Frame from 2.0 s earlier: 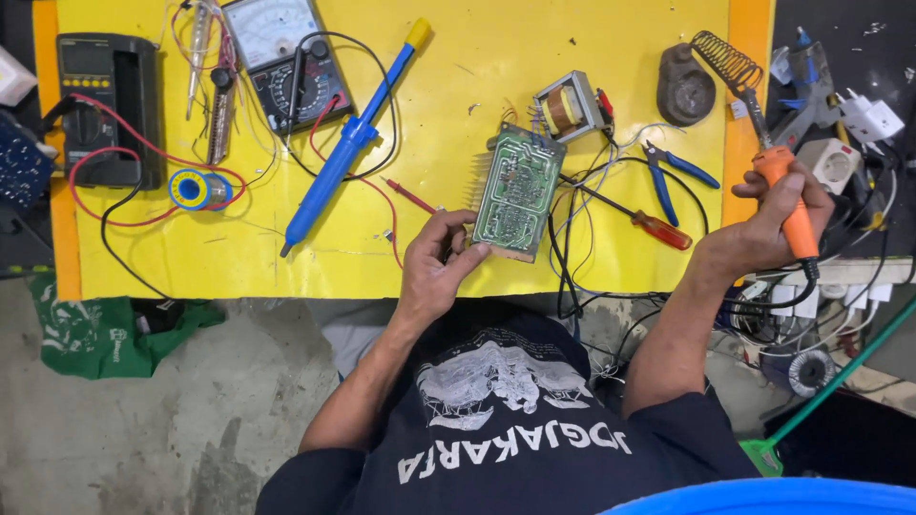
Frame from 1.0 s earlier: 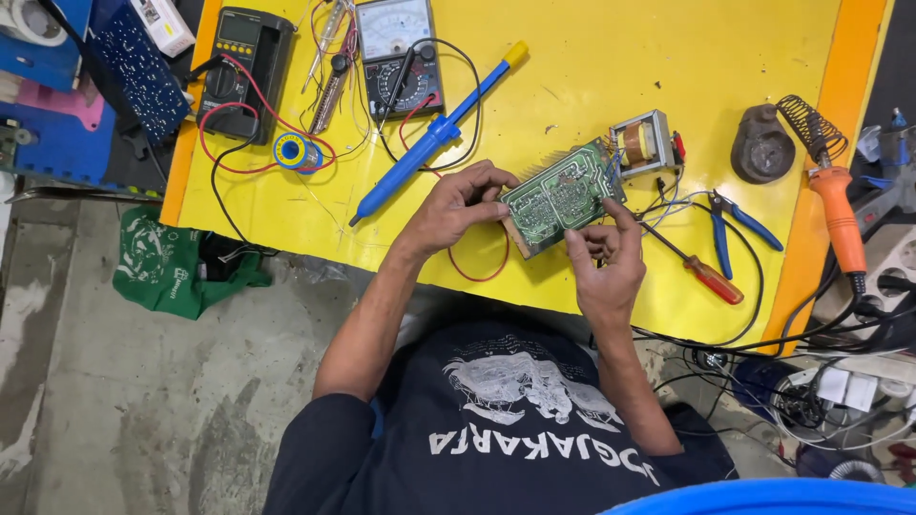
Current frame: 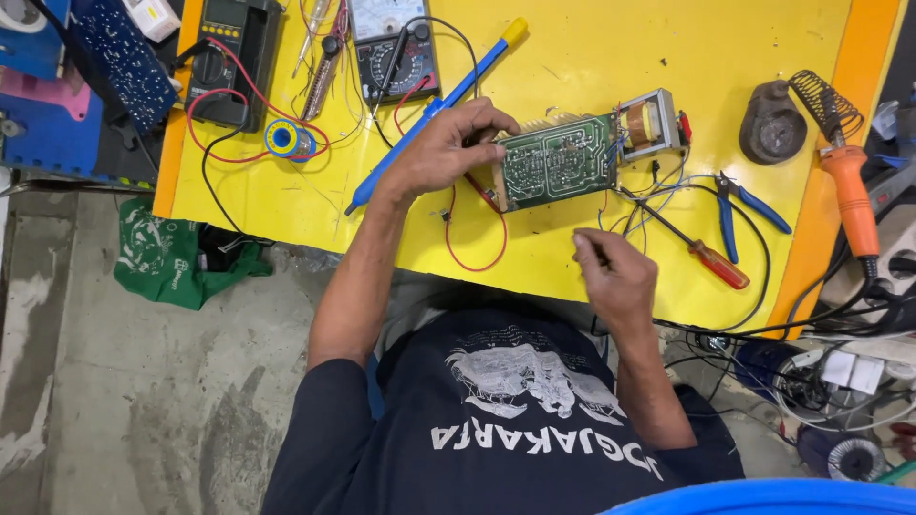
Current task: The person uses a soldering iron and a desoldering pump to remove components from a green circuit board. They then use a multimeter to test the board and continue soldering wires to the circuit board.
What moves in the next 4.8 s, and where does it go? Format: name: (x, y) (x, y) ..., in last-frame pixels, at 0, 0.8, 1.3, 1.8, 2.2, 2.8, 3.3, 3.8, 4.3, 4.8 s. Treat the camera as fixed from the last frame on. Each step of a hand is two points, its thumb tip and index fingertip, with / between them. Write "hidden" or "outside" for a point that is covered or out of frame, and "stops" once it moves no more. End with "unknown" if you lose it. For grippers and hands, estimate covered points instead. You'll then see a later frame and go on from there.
green circuit board: (555, 163) (553, 150) (547, 151) (537, 149) (537, 149) (537, 149) (541, 149) (542, 161) stops
red multimeter probe: (479, 190) hidden hidden (449, 198) (479, 219) (468, 228) (533, 176) (528, 187) (512, 196) (520, 202)
left hand: (499, 150)/(519, 133) (495, 127)/(515, 109) (494, 151)/(491, 108) (427, 133)/(439, 105) (444, 178)/(446, 160) (464, 178)/(464, 177) (501, 134)/(491, 111) (500, 156)/(495, 118) stops
right hand: (576, 241)/(577, 235) (698, 227)/(696, 234) (619, 226)/(633, 224) (467, 208)/(484, 204) (505, 239)/(513, 244) (503, 244)/(480, 214) (531, 162)/(539, 141) (517, 175)/(523, 161) (509, 173)/(514, 162) (513, 183)/(518, 169)

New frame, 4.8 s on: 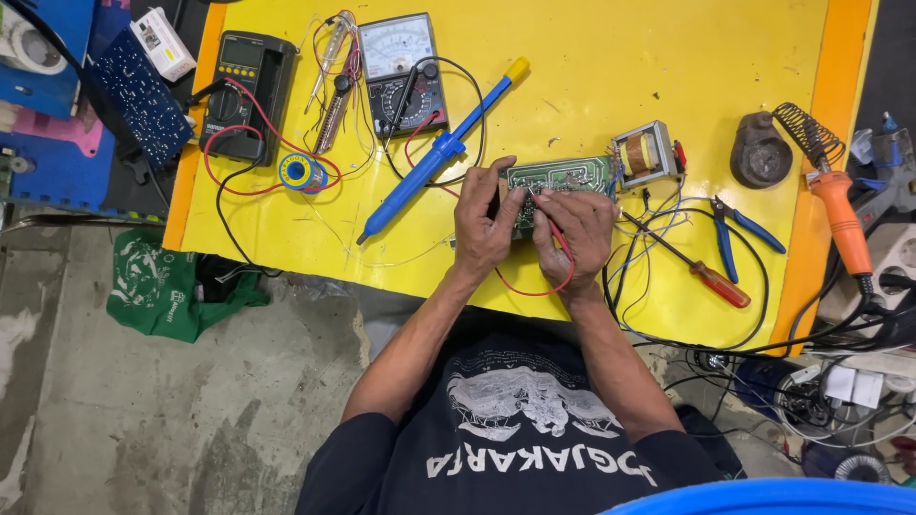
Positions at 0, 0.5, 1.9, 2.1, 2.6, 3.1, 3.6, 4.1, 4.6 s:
red multimeter probe: (555, 230) (555, 229) (556, 229) (547, 230) (591, 213) (587, 189) stops
right hand: (534, 211)/(538, 197) (533, 206)/(537, 194) (536, 210)/(542, 198) (528, 211)/(537, 196) (564, 197)/(566, 187) (558, 185)/(556, 176) stops

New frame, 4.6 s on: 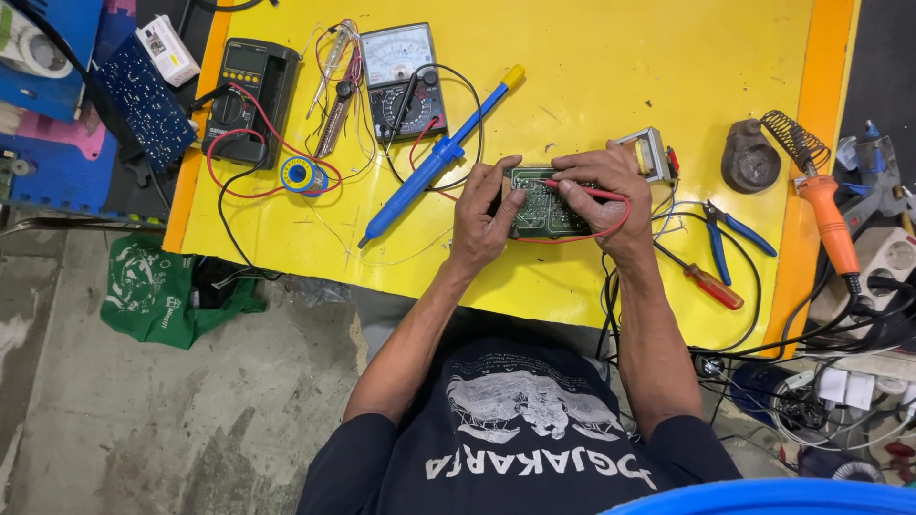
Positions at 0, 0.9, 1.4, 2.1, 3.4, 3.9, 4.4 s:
green circuit board: (558, 200) (563, 204) (563, 202) (568, 207) (578, 216) (578, 210) (577, 207)
red multimeter probe: (587, 190) (589, 192) (588, 194) (592, 198) (611, 203) (601, 199) (600, 195)
left hand: (520, 190)/(518, 154) (524, 190)/(522, 154) (524, 192)/(522, 154) (529, 196)/(527, 158) (533, 200)/(533, 161) stops
right hand: (559, 182)/(556, 176) (560, 185)/(559, 179) (560, 186)/(558, 180) (556, 194)/(561, 183) (579, 196)/(582, 189) (567, 193)/(569, 188) (569, 189)/(567, 183)

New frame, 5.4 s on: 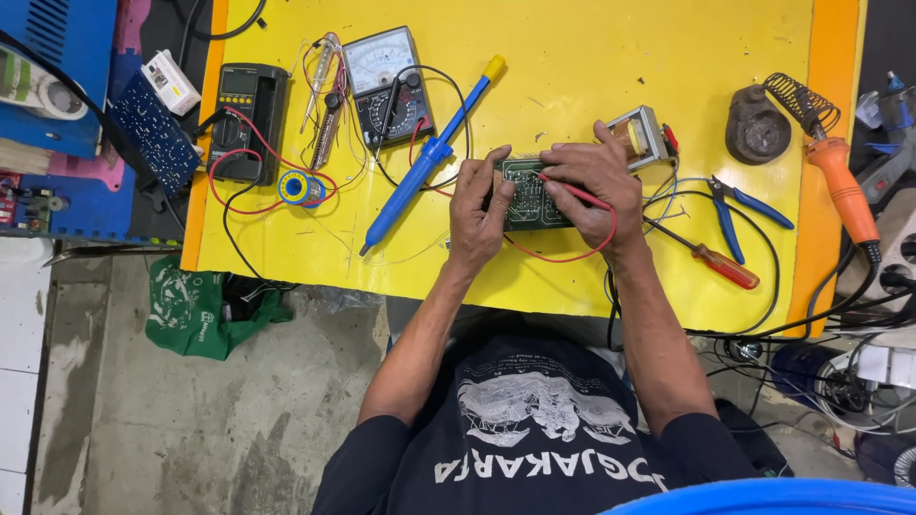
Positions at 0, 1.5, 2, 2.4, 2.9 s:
red multimeter probe: (575, 190) (572, 195) (568, 208) (552, 218) (579, 195)
right hand: (544, 182)/(545, 173) (542, 184)/(544, 174) (535, 193)/(538, 183) (524, 196)/(527, 184) (543, 184)/(548, 178)

